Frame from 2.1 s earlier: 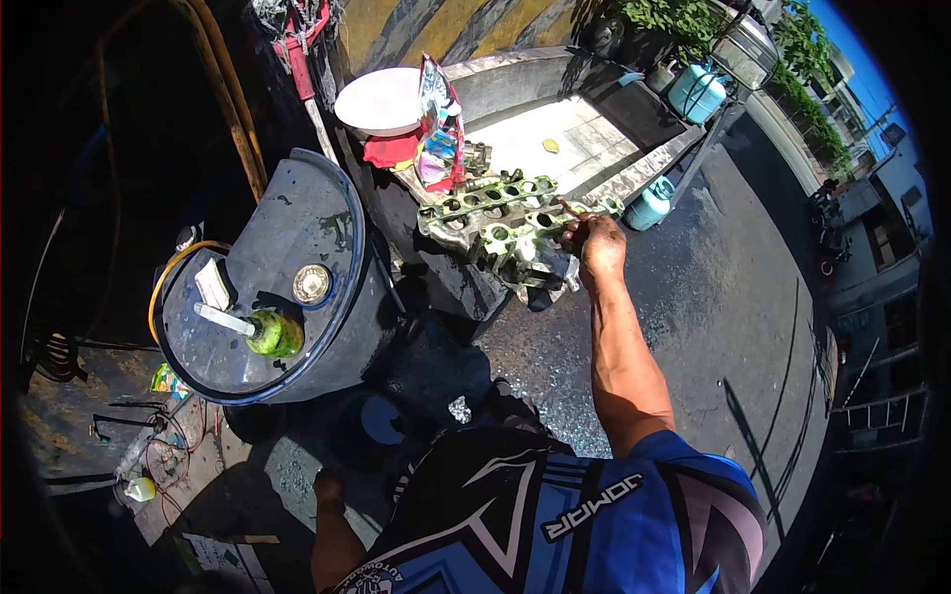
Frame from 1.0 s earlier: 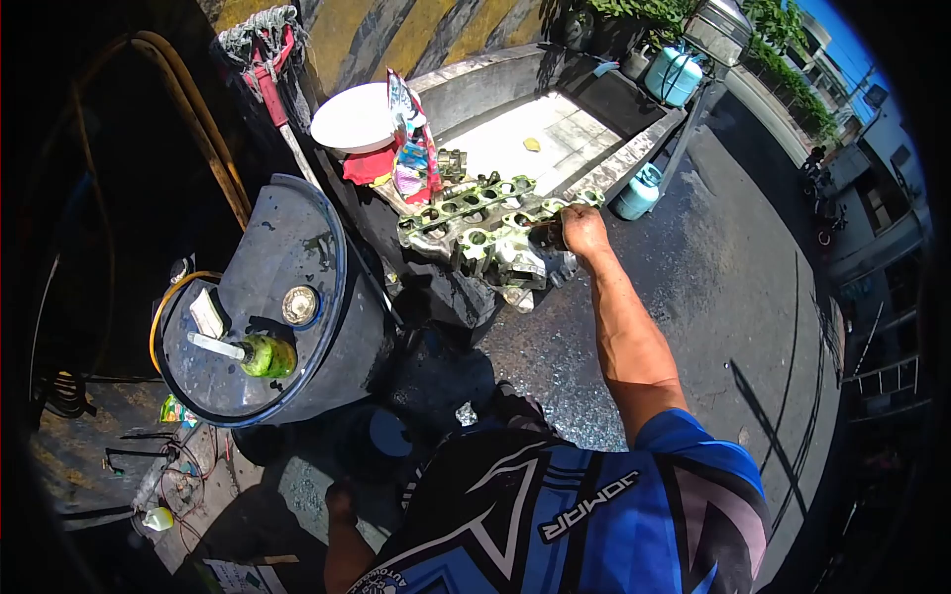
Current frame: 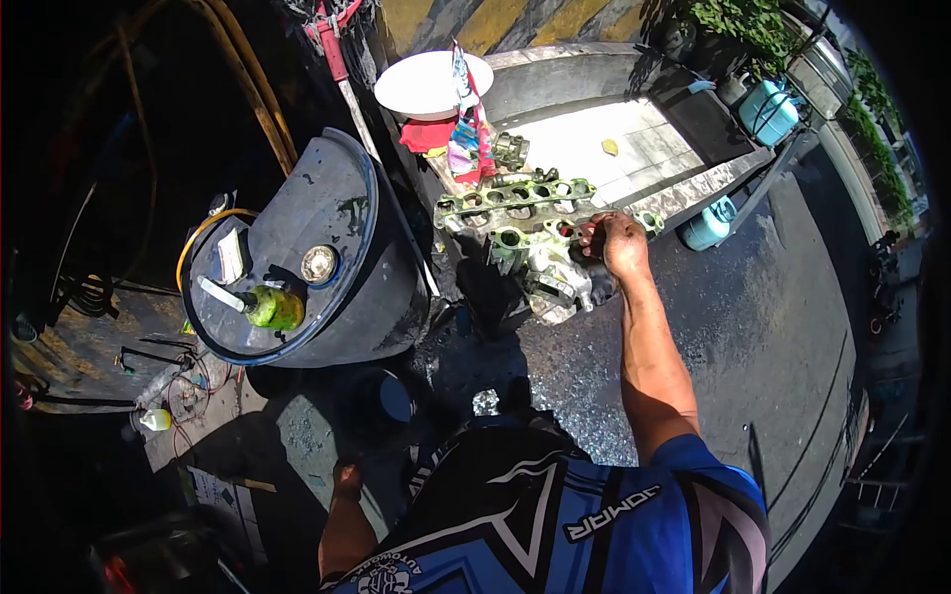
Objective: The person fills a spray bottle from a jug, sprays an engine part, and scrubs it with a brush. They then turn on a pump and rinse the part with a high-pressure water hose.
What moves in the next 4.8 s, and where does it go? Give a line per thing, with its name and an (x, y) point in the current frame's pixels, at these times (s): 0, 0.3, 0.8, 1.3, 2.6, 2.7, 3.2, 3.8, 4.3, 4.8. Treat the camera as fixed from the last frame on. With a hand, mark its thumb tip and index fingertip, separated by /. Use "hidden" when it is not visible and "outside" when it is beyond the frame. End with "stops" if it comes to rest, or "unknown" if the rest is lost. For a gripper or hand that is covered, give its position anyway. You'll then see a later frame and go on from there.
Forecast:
small red-handled brush: (585, 230) (584, 214) (516, 239) hidden (518, 240) (519, 238) (535, 232) (531, 232) hidden hidden
left hand: (360, 455)/(357, 454) (377, 481)/(368, 463) (343, 473)/(345, 457) (326, 448)/(328, 445) (328, 454)/(327, 455) (331, 457)/(329, 454) (336, 461)/(334, 456) (362, 482)/(360, 457) (351, 460)/(353, 457) (358, 475)/(353, 469)
right hand: (601, 221)/(587, 225) (612, 212)/(595, 215) (533, 226)/(522, 228) (513, 244)/(515, 238) (531, 229)/(519, 236) (535, 229)/(522, 234) (550, 218)/(537, 228) (546, 213)/(537, 224) (503, 228)/(512, 229) (495, 207)/(499, 200)

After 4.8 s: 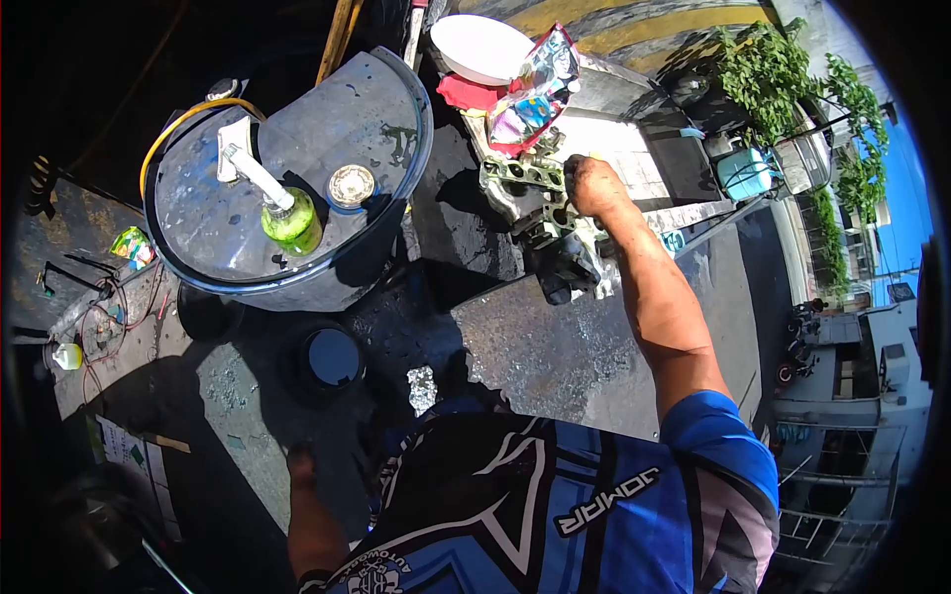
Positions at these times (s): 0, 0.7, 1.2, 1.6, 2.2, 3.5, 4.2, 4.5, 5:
spray bottle with green liquid: (288, 217) (288, 217) (295, 223) (364, 230) (476, 249) (488, 255) stops
small red-handled brush: hidden hidden (586, 173) (559, 151) (527, 153) (515, 155) (511, 146) (511, 156) (503, 153)
left hand: (313, 442)/(307, 435) (273, 369)/(247, 358) (312, 179)/(235, 168) (405, 183)/(387, 131) (513, 199)/(494, 186) (514, 205)/(477, 168) (516, 206)/(477, 170) (515, 207)/(476, 169) (516, 208)/(467, 174)
right hand: (568, 187)/(569, 181) (567, 209)/(564, 196) (590, 189)/(590, 183) (561, 159)/(554, 154) (543, 156)/(537, 154) (529, 152)/(519, 150) (528, 143)/(520, 142) (528, 151)/(520, 151) (515, 150)/(507, 150)

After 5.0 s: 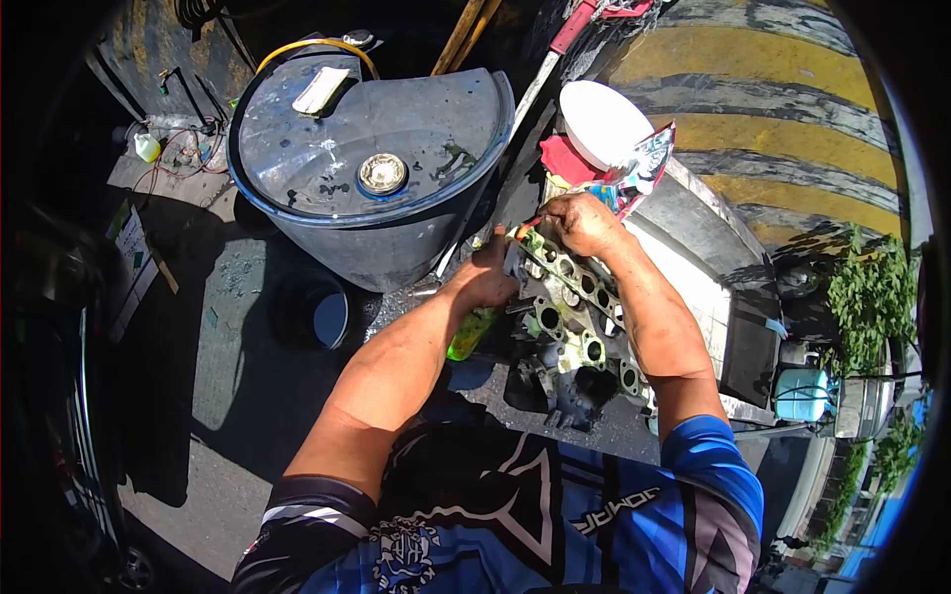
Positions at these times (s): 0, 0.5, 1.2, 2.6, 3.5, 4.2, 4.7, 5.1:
spray bottle with green liquid: (475, 322) (472, 328) (481, 326) (475, 322) (470, 311) (482, 294) (484, 294) (496, 299)
small red-handled brush: (535, 221) (536, 229) (533, 234) (535, 232) (585, 251) (577, 265) stops
left hand: (514, 283)/(493, 225) (507, 286)/(488, 230) (517, 286)/(498, 231) (510, 281)/(497, 226) (515, 292)/(536, 248) (525, 280)/(542, 247) (525, 278)/(542, 247) (536, 280)/(550, 252)
right hand: (548, 226)/(541, 221) (554, 227)/(548, 223) (551, 230)/(547, 228) (555, 223)/(547, 218) (584, 258)/(586, 259) (590, 255)/(590, 255) (583, 268)/(585, 264) (587, 268)/(587, 267)

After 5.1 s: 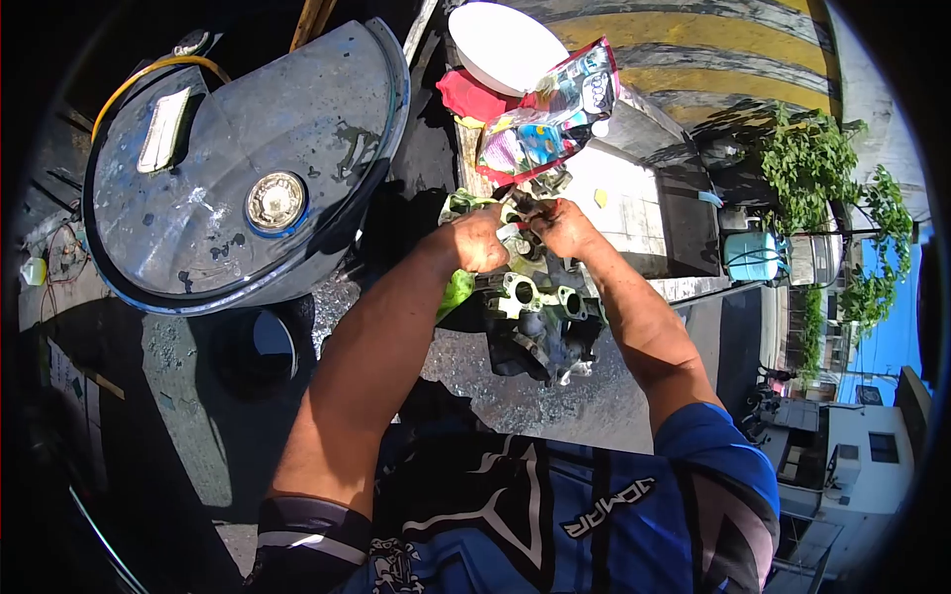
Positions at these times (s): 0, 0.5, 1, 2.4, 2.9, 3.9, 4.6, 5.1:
spray bottle with green liquid: (456, 288) (458, 292) (455, 288) (408, 319) (405, 318) (455, 286) (461, 283) (490, 262)
small red-handled brush: (530, 217) (537, 221) (545, 215) (526, 204) (551, 212) (604, 232) (573, 236) (623, 250)
left hand: (494, 256)/(495, 214) (514, 229)/(498, 224) (502, 207)/(504, 220) (449, 265)/(451, 208) (450, 270)/(458, 209) (517, 239)/(491, 214) (532, 252)/(529, 206) (558, 251)/(556, 209)
right hand: (539, 218)/(536, 215) (542, 221)/(538, 220) (545, 222)/(540, 218) (523, 216)/(520, 209) (526, 226)/(519, 214) (601, 232)/(601, 235) (574, 238)/(573, 233) (625, 248)/(623, 246)

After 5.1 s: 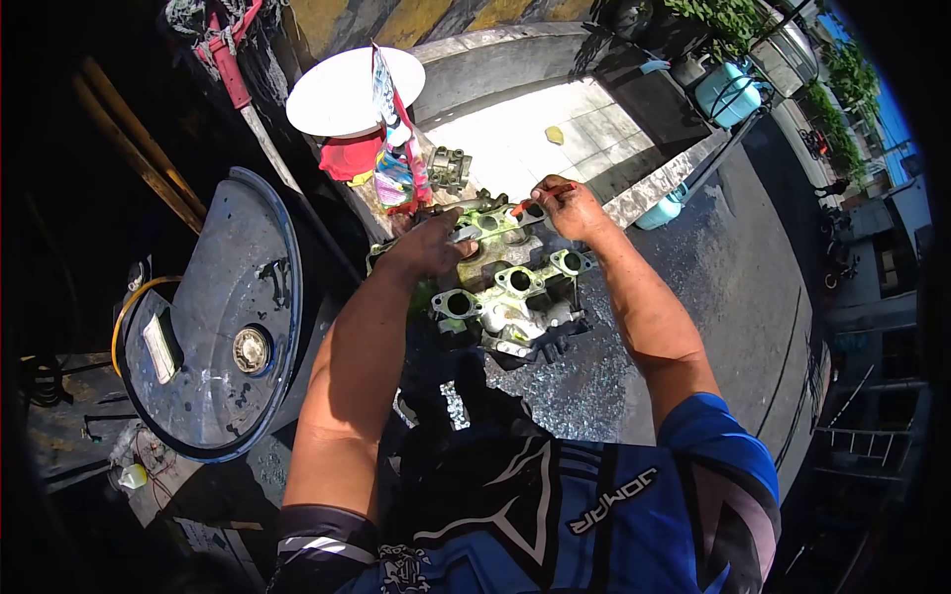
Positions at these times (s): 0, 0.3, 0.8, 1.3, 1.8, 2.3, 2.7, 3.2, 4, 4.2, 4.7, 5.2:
spray bottle with green liquid: (421, 294) (417, 299) (410, 307) (402, 317) (383, 349) (383, 357) (394, 347) (414, 312) (501, 333) (534, 334) (595, 324) (630, 356)
small red-handled brush: (538, 199) (532, 201) (491, 214) (489, 215) (488, 216) (501, 208) (547, 184) (556, 181) (506, 157) (492, 151) (545, 195) (649, 197)
left hand: (471, 247)/(453, 208) (476, 236)/(464, 205) (476, 230)/(462, 195) (445, 242)/(423, 206) (411, 276)/(389, 236) (412, 286)/(398, 246) (427, 281)/(414, 244) (437, 240)/(429, 202) (510, 260)/(479, 241) (531, 262)/(494, 246) (592, 260)/(559, 242) (625, 312)/(606, 292)
right hand: (537, 196)/(537, 196) (539, 203)/(536, 199) (505, 221)/(497, 214) (497, 218)/(499, 217) (492, 218)/(491, 214) (508, 210)/(501, 207) (549, 188)/(545, 184) (565, 181)/(559, 179) (489, 213)/(491, 214) (511, 168)/(504, 169) (548, 203)/(547, 206) (645, 195)/(640, 202)

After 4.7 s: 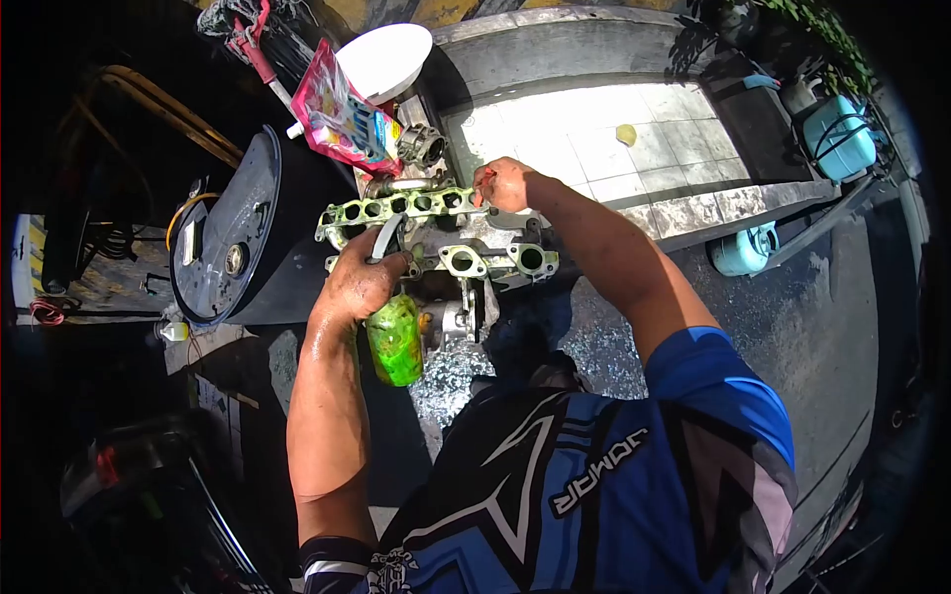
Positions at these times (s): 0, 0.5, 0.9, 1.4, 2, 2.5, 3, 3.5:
metal engine intake manifold: (443, 252) (443, 252) (443, 252) (443, 252) (443, 252) (443, 252) (413, 256) (408, 260)
spray bottle with green liquid: (394, 327) (440, 382) (551, 406) (557, 360) (558, 344) (558, 352) (466, 408) (332, 479)
small red-handled brush: (481, 184) (584, 206) (622, 252) (671, 268) (626, 227) (622, 229) hidden hidden
left hand: (403, 259)/(398, 234) (441, 330)/(434, 300) (531, 370)/(514, 356) (525, 329)/(503, 332) (522, 318)/(495, 325) (516, 327)/(485, 331) (467, 402)/(434, 394) (324, 467)/(307, 461)
right hand: (481, 194)/(485, 196) (570, 200)/(573, 210) (612, 253)/(612, 259) (667, 275)/(662, 269) (666, 239)/(642, 236) (658, 241)/(630, 235) (448, 293)/(420, 247) (403, 314)/(404, 284)

